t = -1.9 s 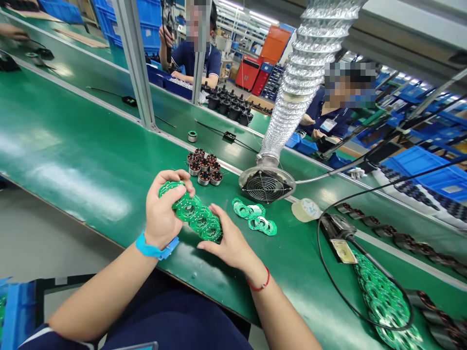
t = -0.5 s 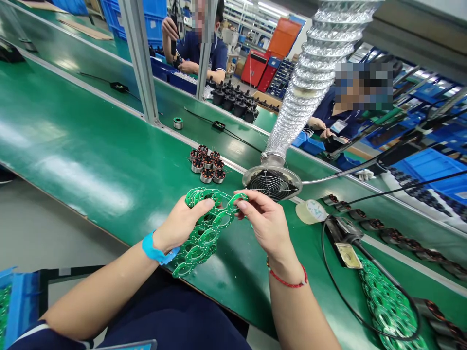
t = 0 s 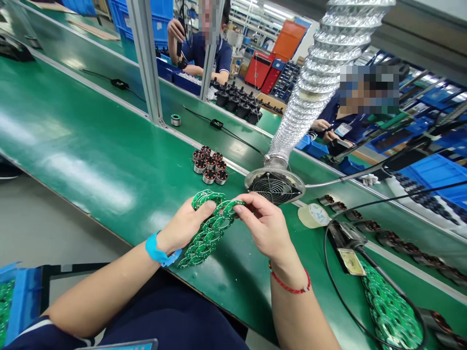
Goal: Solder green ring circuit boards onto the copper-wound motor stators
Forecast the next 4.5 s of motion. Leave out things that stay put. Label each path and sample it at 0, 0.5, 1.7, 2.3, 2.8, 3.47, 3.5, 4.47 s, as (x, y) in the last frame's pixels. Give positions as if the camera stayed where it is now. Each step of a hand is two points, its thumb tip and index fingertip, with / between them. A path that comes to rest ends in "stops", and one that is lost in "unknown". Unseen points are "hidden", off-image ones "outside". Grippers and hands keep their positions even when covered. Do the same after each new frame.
stack of green ring circuit board strips: (208, 227) (208, 227) (190, 217) (202, 220) (203, 215) (182, 201) (181, 200) (183, 209)
left hand: (219, 199)/(223, 210) (204, 193)/(221, 207) (199, 168)/(201, 187) (202, 177)/(212, 195) (186, 161)/(202, 182) (175, 158)/(177, 169) (172, 158)/(173, 167) (189, 168)/(197, 182)
right hand: (233, 203)/(229, 206) (233, 208)/(227, 211) (249, 206)/(253, 204) (224, 195)/(214, 191) (235, 195)/(235, 194) (255, 181)/(258, 181) (260, 179)/(264, 179) (237, 197)/(237, 196)

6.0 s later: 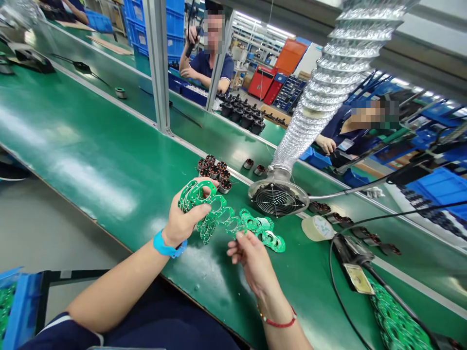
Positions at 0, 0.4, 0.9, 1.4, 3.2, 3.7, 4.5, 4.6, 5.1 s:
stack of green ring circuit board strips: (208, 209) (222, 220) (215, 229) (259, 250) (270, 262) (285, 255) (282, 257) (281, 258) (285, 251)
copper-wound motor stator: hidden hidden hidden hidden (267, 158) (253, 165) hidden hidden hidden
copper-wound motor stator: hidden hidden hidden hidden (277, 163) (277, 163) (269, 164) (268, 162) (222, 158)
left hand: (212, 205)/(209, 195) (244, 232)/(239, 211) (245, 252)/(241, 221) (249, 187)/(248, 174) unknown
right hand: (231, 232)/(234, 236) (200, 244)/(208, 216) (194, 241)/(202, 213) (231, 245)/(235, 233) (245, 248)/(250, 236) (260, 243)/(266, 233) (256, 244)/(262, 235) (255, 244)/(262, 235) (259, 240)/(267, 231)

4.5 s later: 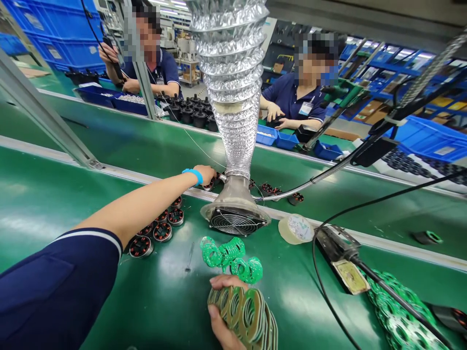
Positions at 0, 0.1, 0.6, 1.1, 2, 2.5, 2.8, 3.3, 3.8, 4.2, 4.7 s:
stack of green ring circuit board strips: (244, 315) (243, 317) (239, 319) (240, 315) (243, 308) (242, 317) (242, 322) (241, 322) (241, 320) (240, 322) (234, 333)
copper-wound motor stator: (209, 183) (204, 182) (134, 201) hidden hidden hidden hidden hidden hidden hidden hidden
copper-wound motor stator: hidden hidden hidden hidden (217, 185) (222, 184) (188, 177) hidden hidden hidden hidden
copper-wound motor stator: hidden hidden hidden hidden hidden hidden hidden (217, 182) (223, 178) (223, 178) (169, 180)
left hand: (213, 184)/(213, 178) (207, 181)/(207, 176) (129, 205)/(143, 206) (221, 176)/(220, 169) (221, 186)/(222, 180) (223, 187)/(224, 181) (189, 184)/(190, 180) (197, 184)/(204, 180) (226, 187)/(226, 179) (226, 186)/(226, 178) (178, 184)/(165, 190)

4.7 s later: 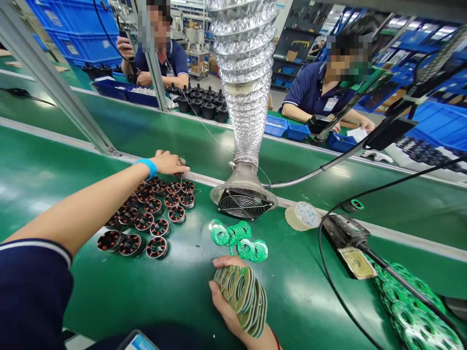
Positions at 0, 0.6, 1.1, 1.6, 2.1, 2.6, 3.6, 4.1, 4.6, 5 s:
stack of green ring circuit board strips: (241, 294) (245, 277) (210, 275) (189, 301) (211, 302) (211, 301) outside outside outside outside
copper-wound motor stator: (180, 165) (138, 170) hidden hidden hidden hidden hidden hidden hidden hidden
left hand: (189, 170)/(177, 176) (150, 166)/(147, 160) (156, 196)/(165, 187) (179, 310)/(188, 285) (189, 302)/(188, 291) (194, 314)/(186, 298) (219, 338)/(215, 316) outside/(225, 267) outside outside
right hand: (215, 279)/(219, 264) (215, 270)/(220, 262) (199, 279)/(204, 267) (196, 321)/(193, 287) (234, 278)/(226, 274) (226, 300)/(233, 286) (236, 259)/(247, 251) (217, 315)/(226, 323) outside outside

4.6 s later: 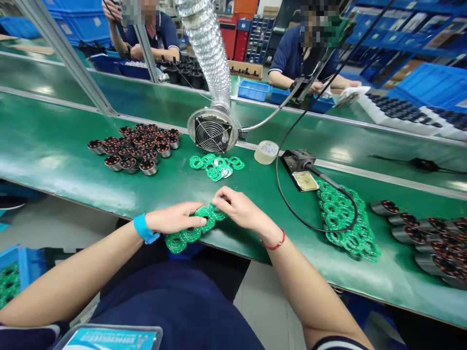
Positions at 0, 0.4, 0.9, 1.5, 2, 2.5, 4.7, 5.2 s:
stack of green ring circuit board strips: (193, 227) (192, 233) (165, 205) (174, 193) (167, 186) (178, 196) hidden hidden
blue plastic tray: (18, 277) (18, 277) (18, 277) (18, 277) (18, 277) (18, 277) outside outside
left hand: (210, 221)/(205, 223) (206, 231)/(202, 232) (180, 193)/(185, 191) (174, 198)/(173, 201) (170, 185)/(171, 192) (181, 196)/(189, 185) outside (78, 220)/(70, 232)
right hand: (210, 199)/(217, 204) (223, 194)/(204, 209) (202, 164)/(217, 155) (179, 174)/(185, 183) (208, 171)/(203, 180) (179, 177)/(184, 183) unknown

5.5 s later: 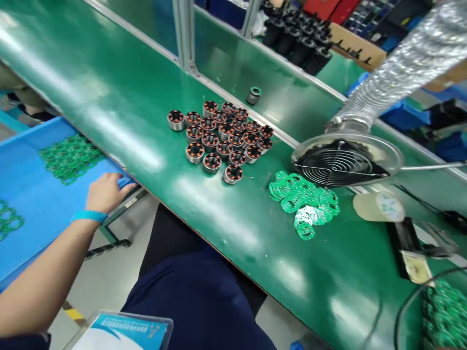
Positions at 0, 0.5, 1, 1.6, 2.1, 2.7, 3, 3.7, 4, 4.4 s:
blue plastic tray: (47, 190) (127, 196) stops
soldering iron: hidden (330, 250) (299, 240) (324, 274) (311, 271) (308, 276) (305, 275) (304, 269) (297, 253) (306, 248)
copper-wound motor stator: (233, 174) (232, 181) (249, 216) (249, 205) (250, 209) (250, 209) (250, 209) (249, 208) (249, 208) (255, 227)
green ring circuit board: hidden (307, 230) (272, 221) (268, 215) (268, 215) (268, 215) (268, 215) (268, 215) (268, 215) (267, 229)
left hand: (131, 177)/(121, 182) (237, 192)/(234, 190) (254, 226)/(259, 210) (254, 216)/(260, 203) (255, 216)/(261, 209) (255, 216)/(261, 209) (255, 216)/(261, 208) (253, 216)/(259, 208) (258, 219)/(258, 204) (259, 234)/(265, 222)

